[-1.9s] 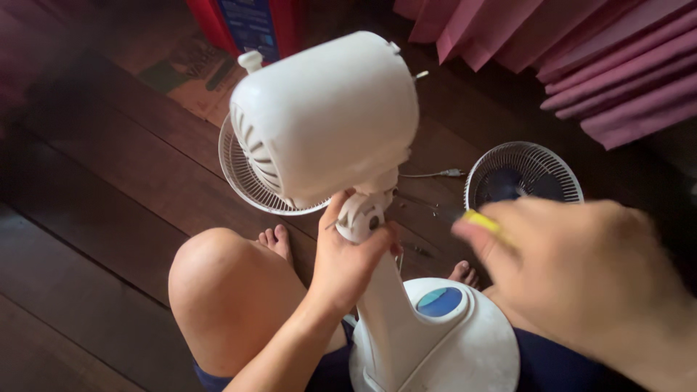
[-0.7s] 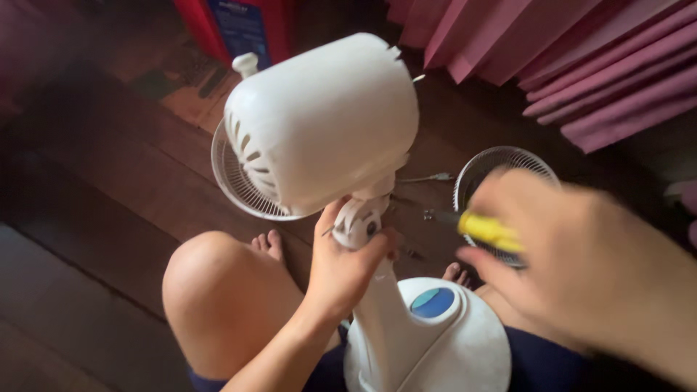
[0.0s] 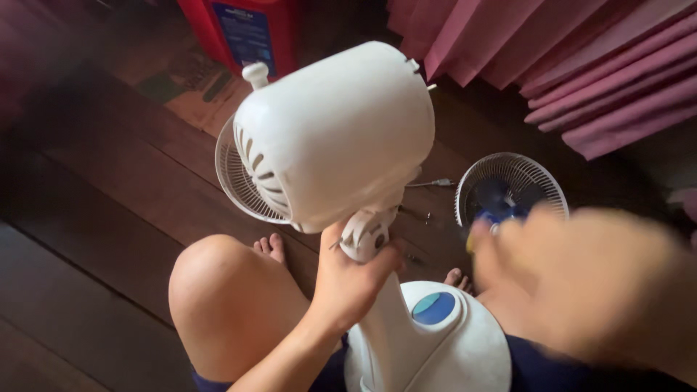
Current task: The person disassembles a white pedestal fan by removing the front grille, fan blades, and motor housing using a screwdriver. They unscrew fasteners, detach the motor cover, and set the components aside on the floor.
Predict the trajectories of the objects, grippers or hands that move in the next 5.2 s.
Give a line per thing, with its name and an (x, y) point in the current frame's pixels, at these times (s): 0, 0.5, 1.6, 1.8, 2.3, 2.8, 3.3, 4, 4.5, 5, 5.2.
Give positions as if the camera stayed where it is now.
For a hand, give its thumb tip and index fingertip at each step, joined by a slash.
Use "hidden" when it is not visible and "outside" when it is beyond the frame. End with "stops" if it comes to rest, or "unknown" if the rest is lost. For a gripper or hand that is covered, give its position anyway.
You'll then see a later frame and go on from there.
white fan body with motor: (367, 223) (366, 220) (429, 211) (441, 225) (449, 233) (457, 215) (478, 224) (460, 211) (464, 210) (468, 207) (469, 205)
yellow-handled screwdriver: (474, 242) (480, 229) (463, 289) (475, 294) (513, 291) (562, 287) (577, 294) (557, 286) (541, 276) (544, 270) (545, 262)
left hand: (397, 250)/(398, 229) (397, 246)/(390, 220) (466, 251)/(419, 198) (472, 271)/(424, 218) (494, 293)/(496, 263) (502, 240)/(486, 199) (520, 262)/(520, 238) (504, 233)/(496, 214) (496, 227)/(495, 208) (506, 226)/(494, 210) (504, 225)/(490, 205)
right hand: (484, 258)/(487, 230) (472, 246)/(480, 247) (411, 299)/(419, 270) (431, 320)/(433, 290) (460, 332)/(450, 248) (541, 294)/(549, 258) (588, 323)/(589, 283) (556, 299)/(560, 264) (548, 290)/(541, 265) (557, 282)/(538, 273) (560, 266)/(542, 279)

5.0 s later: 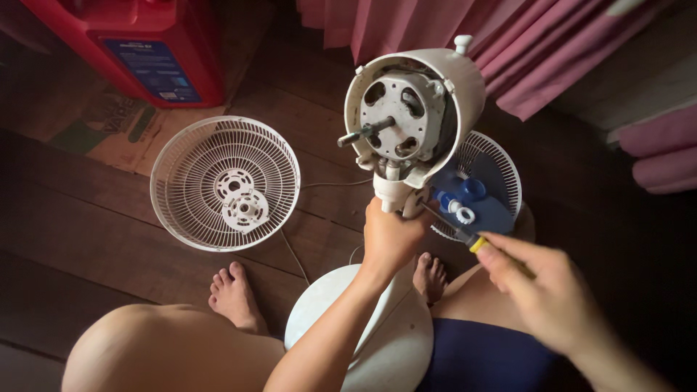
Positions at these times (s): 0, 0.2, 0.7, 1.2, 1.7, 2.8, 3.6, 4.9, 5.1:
white fan body with motor: (397, 196) (399, 194) (397, 191) (392, 186) (398, 171) (431, 195) (352, 168) (346, 178) (347, 176)
yellow-handled screwdriver: (477, 243) (479, 234) (472, 234) (471, 225) (518, 254) (535, 122) (536, 181) (487, 195) (464, 190)
left hand: (436, 207)/(423, 194) (434, 207)/(420, 190) (429, 206)/(418, 191) (427, 206)/(410, 189) (425, 182)/(410, 159) (421, 205)/(418, 183) (365, 174)/(366, 160) (345, 191)/(329, 164) (318, 175)/(302, 137)
right hand: (489, 253)/(474, 246) (492, 236)/(482, 252) (468, 248)/(484, 230) (466, 226)/(470, 245) (495, 258)/(495, 247) (523, 169)/(496, 77) (509, 180)/(507, 161) (459, 197)/(463, 182) (436, 195)/(440, 177)

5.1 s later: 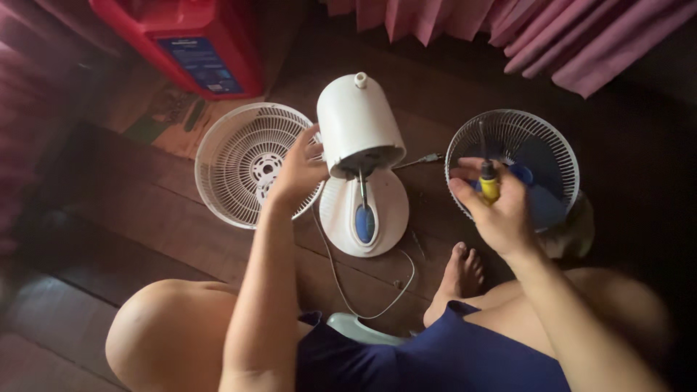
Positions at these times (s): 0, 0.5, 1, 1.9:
yellow-handled screwdriver: (489, 181) (426, 182) (407, 187) (427, 184)
left hand: (335, 165)/(320, 126) (341, 173)/(322, 83) (332, 174)/(335, 96) (345, 114)/(321, 79)
right hand: (456, 186)/(462, 165) (375, 206)/(420, 148) (359, 212)/(407, 145) (384, 218)/(408, 147)

